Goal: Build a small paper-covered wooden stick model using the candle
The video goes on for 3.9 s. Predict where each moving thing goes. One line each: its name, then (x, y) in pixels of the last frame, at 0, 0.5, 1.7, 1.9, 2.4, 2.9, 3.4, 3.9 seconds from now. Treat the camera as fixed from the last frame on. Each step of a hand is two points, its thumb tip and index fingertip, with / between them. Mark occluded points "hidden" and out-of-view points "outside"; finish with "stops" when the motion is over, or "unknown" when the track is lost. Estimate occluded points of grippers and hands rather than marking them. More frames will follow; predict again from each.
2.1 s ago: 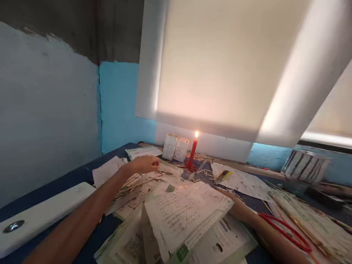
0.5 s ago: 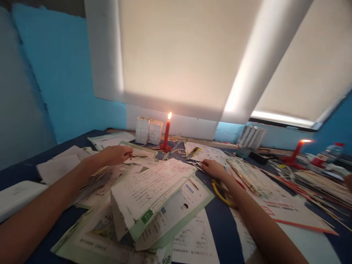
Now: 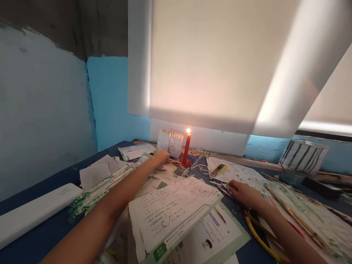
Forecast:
pair of wooden chopsticks: hidden (169, 134) (212, 179) (326, 181) (246, 204) (248, 181) (244, 178) (244, 173)
left hand: (170, 161)/(169, 158) (173, 140)/(175, 143) (220, 198)/(223, 212) (179, 174)/(187, 160) (155, 166)/(160, 163) (158, 168)/(160, 173) (156, 164)/(159, 174) (155, 161)/(162, 174)
right hand: (230, 186)/(229, 187) (236, 169)/(235, 169) (207, 151)/(166, 163) (298, 151)/(238, 173) (223, 195)/(235, 210) (230, 177)/(238, 194) (229, 181)/(228, 187) (224, 178)/(225, 185)

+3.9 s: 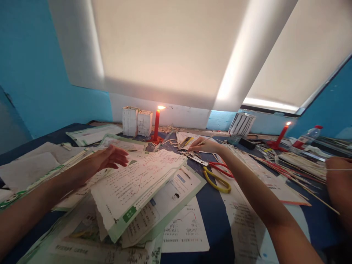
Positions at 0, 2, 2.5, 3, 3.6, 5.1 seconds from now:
pair of wooden chopsticks: (202, 142) (199, 137) (202, 141) (210, 119) (171, 104) (169, 106)
green-edged printed paper sheet: (135, 185) (135, 185) (135, 185) (135, 185) (146, 185) (142, 168)
right hand: (188, 149)/(189, 154) (192, 133)/(190, 145) (193, 137)/(193, 149) (204, 110)/(200, 121) (170, 96)/(166, 106) (164, 96)/(165, 106)

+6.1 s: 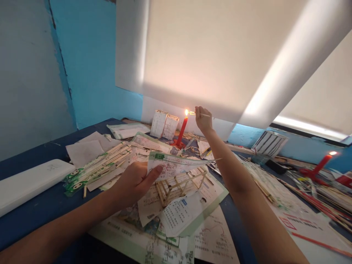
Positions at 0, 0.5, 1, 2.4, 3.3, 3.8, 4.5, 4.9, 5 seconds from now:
pair of wooden chopsticks: (200, 114) (196, 114) (196, 115) (195, 114) (228, 115) (207, 204) (205, 207) stops
green-edged printed paper sheet: (179, 165) (179, 164) (179, 165) (179, 165) (176, 152) (172, 151) (174, 152) stops
left hand: (159, 167)/(140, 186) (160, 168)/(142, 186) (160, 168)/(142, 186) (161, 169)/(144, 187) (162, 160)/(156, 176) (155, 149)/(158, 154) stops
right hand: (196, 107)/(195, 116) (192, 107)/(192, 116) (192, 108)/(192, 117) (190, 108)/(191, 117) (228, 104)/(216, 111) (196, 234)/(195, 205) (193, 235)/(191, 203) stops

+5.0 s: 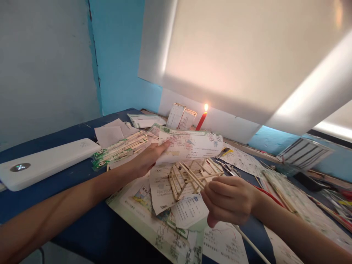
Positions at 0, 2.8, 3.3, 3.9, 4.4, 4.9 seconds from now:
pair of wooden chopsticks: (218, 205) (242, 183) (244, 184) (256, 192) (248, 192) (247, 188)
left hand: (174, 140)/(175, 147) (174, 142)/(172, 150) (174, 142)/(171, 150) (173, 142)/(169, 151) (173, 142)/(171, 151) (171, 138)/(178, 154)
right hand: (203, 230)/(203, 199) (227, 194)/(230, 189) (235, 190)/(230, 184) (245, 180)/(233, 180) (237, 178)/(230, 179) (235, 172)/(232, 178)

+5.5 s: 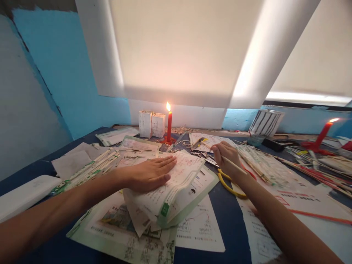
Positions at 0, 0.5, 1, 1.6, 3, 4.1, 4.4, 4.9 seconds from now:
pair of wooden chopsticks: (225, 158) (228, 157) (226, 160) (223, 158) (175, 106) stops
green-edged printed paper sheet: (172, 180) (171, 184) (167, 185) (167, 186) (161, 191) (155, 190) (159, 188) (159, 186)
left hand: (173, 177)/(177, 162) (184, 184)/(190, 167) (191, 176)/(191, 161) (192, 177)/(190, 161) (183, 189)/(188, 161) (143, 215)/(159, 189) (140, 227)/(161, 184) (147, 205)/(161, 186)
right hand: (214, 147)/(216, 157) (214, 146)/(215, 155) (212, 147)/(217, 157) (210, 149)/(214, 158) (170, 97)/(173, 107) (168, 100)/(170, 108) stops

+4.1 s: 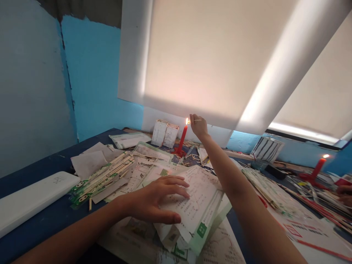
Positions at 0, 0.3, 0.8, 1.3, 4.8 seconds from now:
pair of wooden chopsticks: (195, 121) (196, 122) (196, 121) (196, 121) (244, 219)
green-edged printed paper sheet: (190, 202) (191, 200) (189, 198) (189, 198) (196, 169)
left hand: (182, 227)/(191, 201) (175, 240)/(192, 197) (178, 217)/(191, 199) (176, 212)/(191, 199) (182, 173)/(170, 189)
right hand: (191, 115)/(191, 122) (192, 115)/(192, 123) (192, 114)/(192, 123) (192, 115)/(192, 123) (251, 256)/(233, 223)

